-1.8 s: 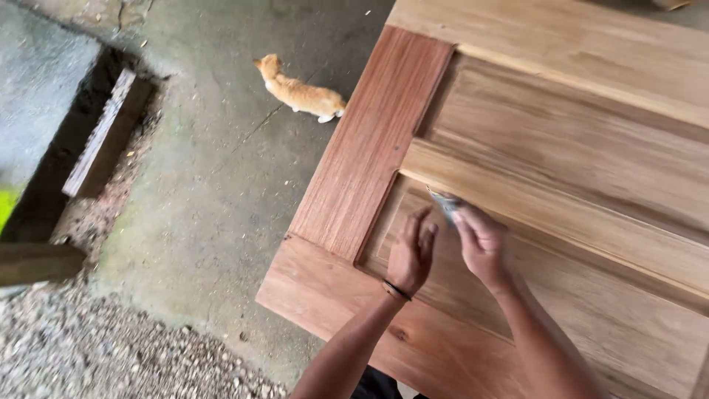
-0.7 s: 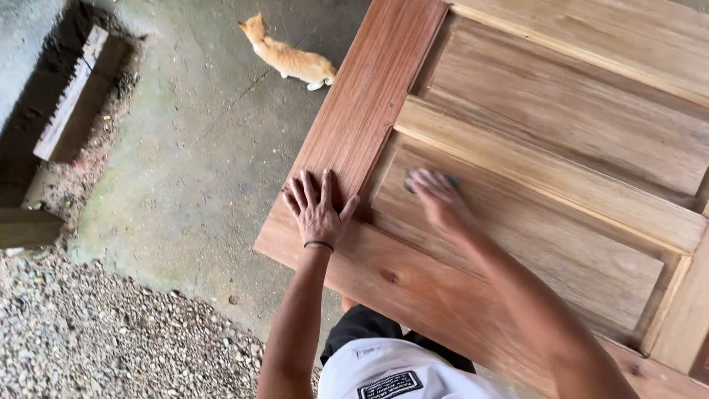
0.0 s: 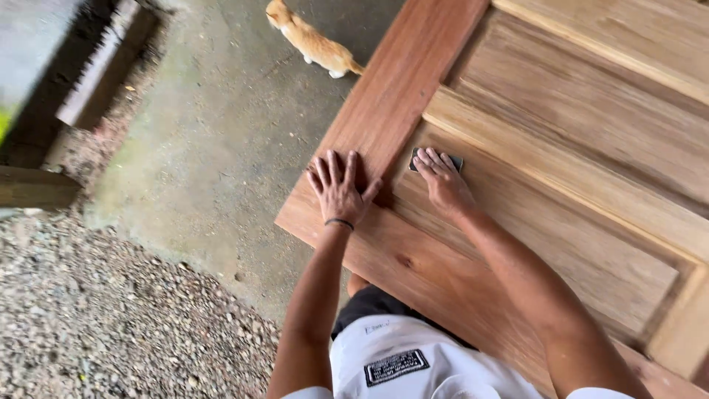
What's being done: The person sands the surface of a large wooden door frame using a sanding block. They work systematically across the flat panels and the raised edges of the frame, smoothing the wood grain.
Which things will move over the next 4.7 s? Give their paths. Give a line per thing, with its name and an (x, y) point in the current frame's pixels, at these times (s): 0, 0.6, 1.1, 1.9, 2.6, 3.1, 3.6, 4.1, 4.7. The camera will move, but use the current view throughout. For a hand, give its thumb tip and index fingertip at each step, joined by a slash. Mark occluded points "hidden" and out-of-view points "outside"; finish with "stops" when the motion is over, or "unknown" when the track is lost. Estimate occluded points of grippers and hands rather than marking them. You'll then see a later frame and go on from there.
dark gray sanding block: (436, 162) (448, 188) (502, 235) (414, 194) (501, 237) (418, 187) (517, 238) (470, 125) (577, 171)
left hand: (380, 183)/(353, 151) (379, 184)/(351, 156) (379, 183)/(351, 156) (381, 184)/(353, 155) (381, 180)/(351, 151) (383, 181)/(353, 152) (390, 179)/(357, 149) (411, 155)/(374, 121) (409, 152)/(375, 119)
right hand: (429, 177)/(420, 163) (443, 198)/(427, 183) (492, 241)/(476, 226) (409, 211)/(394, 199) (494, 250)/(473, 240) (412, 207)/(394, 196) (499, 234)/(493, 223) (451, 134)/(442, 111) (557, 169)/(557, 157)

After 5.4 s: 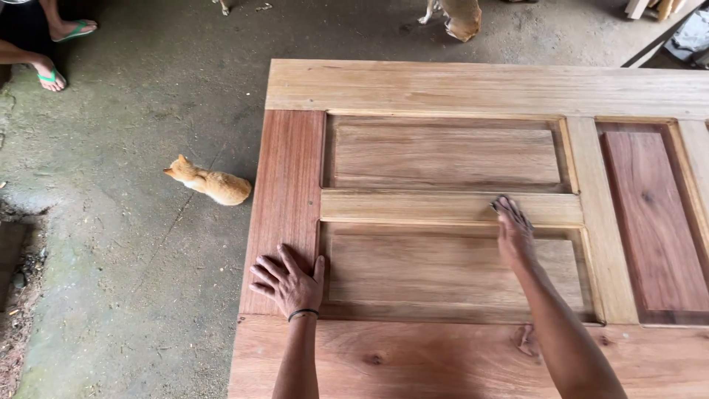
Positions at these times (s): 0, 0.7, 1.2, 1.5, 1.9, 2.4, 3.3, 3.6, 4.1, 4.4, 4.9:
dark gray sanding block: (511, 214) (382, 210) (541, 214) (406, 216) (577, 218) (576, 209) (451, 227) (438, 231) (356, 216) (380, 220) (544, 245)
right hand: (494, 218)/(487, 205) (377, 221)/(361, 207) (525, 212)/(523, 199) (407, 231)/(391, 210) (558, 217)/(552, 204) (562, 215)/(555, 194) (444, 240)/(429, 219) (427, 244)/(414, 228) (354, 234)/(332, 224) (375, 237)/(356, 226) (531, 252)/(529, 226)

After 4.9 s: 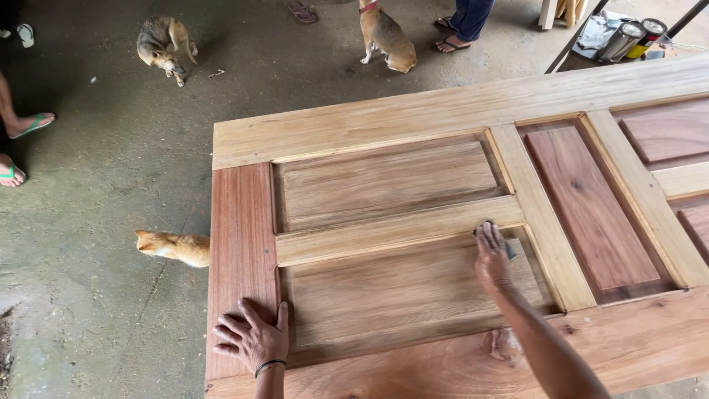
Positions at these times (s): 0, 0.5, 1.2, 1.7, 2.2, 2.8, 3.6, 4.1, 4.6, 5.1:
dark gray sanding block: (497, 243) (465, 243) (386, 239) (513, 205) (297, 239) (516, 208) (260, 347) (257, 236) (251, 281) (229, 328)
left hand: (284, 307)/(238, 302) (283, 307)/(237, 302) (285, 306)/(239, 302) (281, 300)/(236, 297) (282, 304)/(236, 302) (282, 304)/(235, 301) (217, 372)/(204, 356) outside outside (200, 384)/(217, 384)
right hand: (489, 252)/(480, 228) (462, 258)/(458, 226) (383, 251)/(368, 231) (501, 210)/(496, 199) (294, 249)/(275, 239) (502, 219)/(498, 201) (256, 353)/(230, 343) (250, 247)/(241, 238) (237, 292)/(226, 281) (219, 342)/(205, 336)

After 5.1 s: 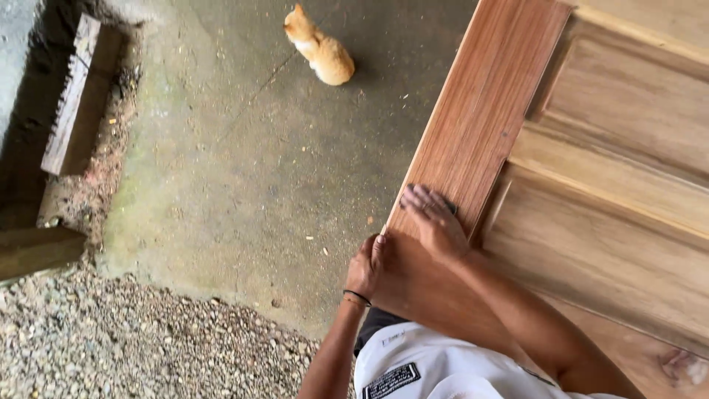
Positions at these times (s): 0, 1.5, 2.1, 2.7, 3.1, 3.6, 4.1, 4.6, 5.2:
dark gray sanding block: (434, 203) (480, 184) (470, 136) (422, 236) (472, 288) (559, 345) (512, 313) outside outside
left hand: (381, 236)/(381, 237) (374, 231)/(379, 239) (370, 233)/(374, 238) (366, 265)/(374, 261) (361, 262)/(370, 265) (350, 262)/(360, 262) (443, 252)/(427, 226) (601, 355)/(591, 315) (621, 359)/(607, 323)
right hand: (416, 210)/(406, 196) (477, 189)/(460, 165) (450, 140)/(447, 124) (413, 234)/(403, 220) (456, 290)/(444, 279) (533, 338)/(531, 325) (492, 321)/(494, 304) (703, 386)/outside outside

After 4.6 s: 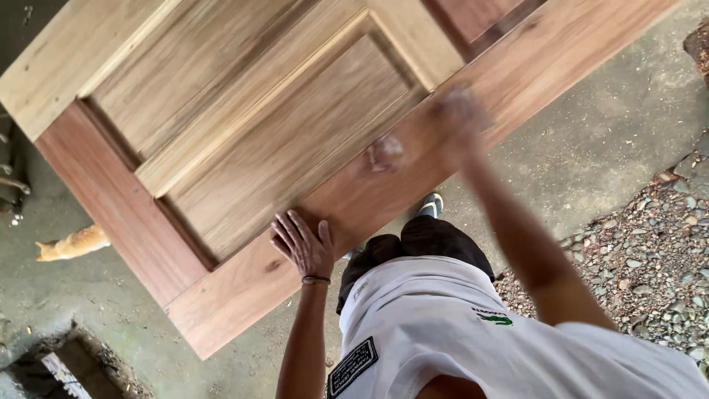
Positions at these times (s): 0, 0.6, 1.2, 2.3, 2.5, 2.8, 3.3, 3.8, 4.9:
dark gray sanding block: (463, 109) (586, 13) outside outside outside outside outside outside outside
left hand: (322, 223)/(288, 213) (343, 205)/(306, 201) (415, 94)/(383, 79) outside outside outside outside outside outside
right hand: (441, 132)/(450, 98) (561, 36)/(556, 13) (584, 25)/outside outside outside outside outside outside outside

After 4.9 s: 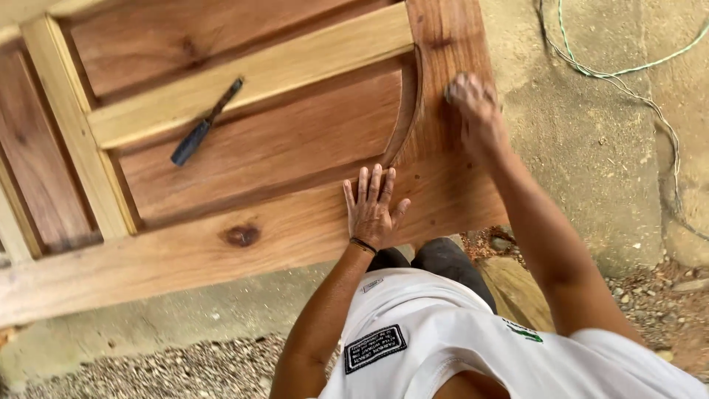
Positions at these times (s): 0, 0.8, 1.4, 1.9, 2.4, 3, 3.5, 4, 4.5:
dark gray sanding block: (465, 94) (462, 51) (440, 39) (451, 30) (166, 57) outside (70, 57) (50, 32) (50, 32)
left hand: (408, 202)/(392, 170) (411, 195)/(383, 167) (409, 200)/(383, 171) (216, 187)/(198, 173) (94, 186)/(73, 180) (79, 170)/(55, 168) (80, 171)/(54, 168) (79, 171)/(55, 168) (77, 171)/(48, 167)
right hand: (468, 114)/(448, 93) (472, 70)/(452, 52) (443, 63)/(429, 42) (448, 52)/(448, 22) outside (187, 8)/outside (91, 74)/(62, 50) (64, 47)/(46, 28) (73, 45)/(43, 26)

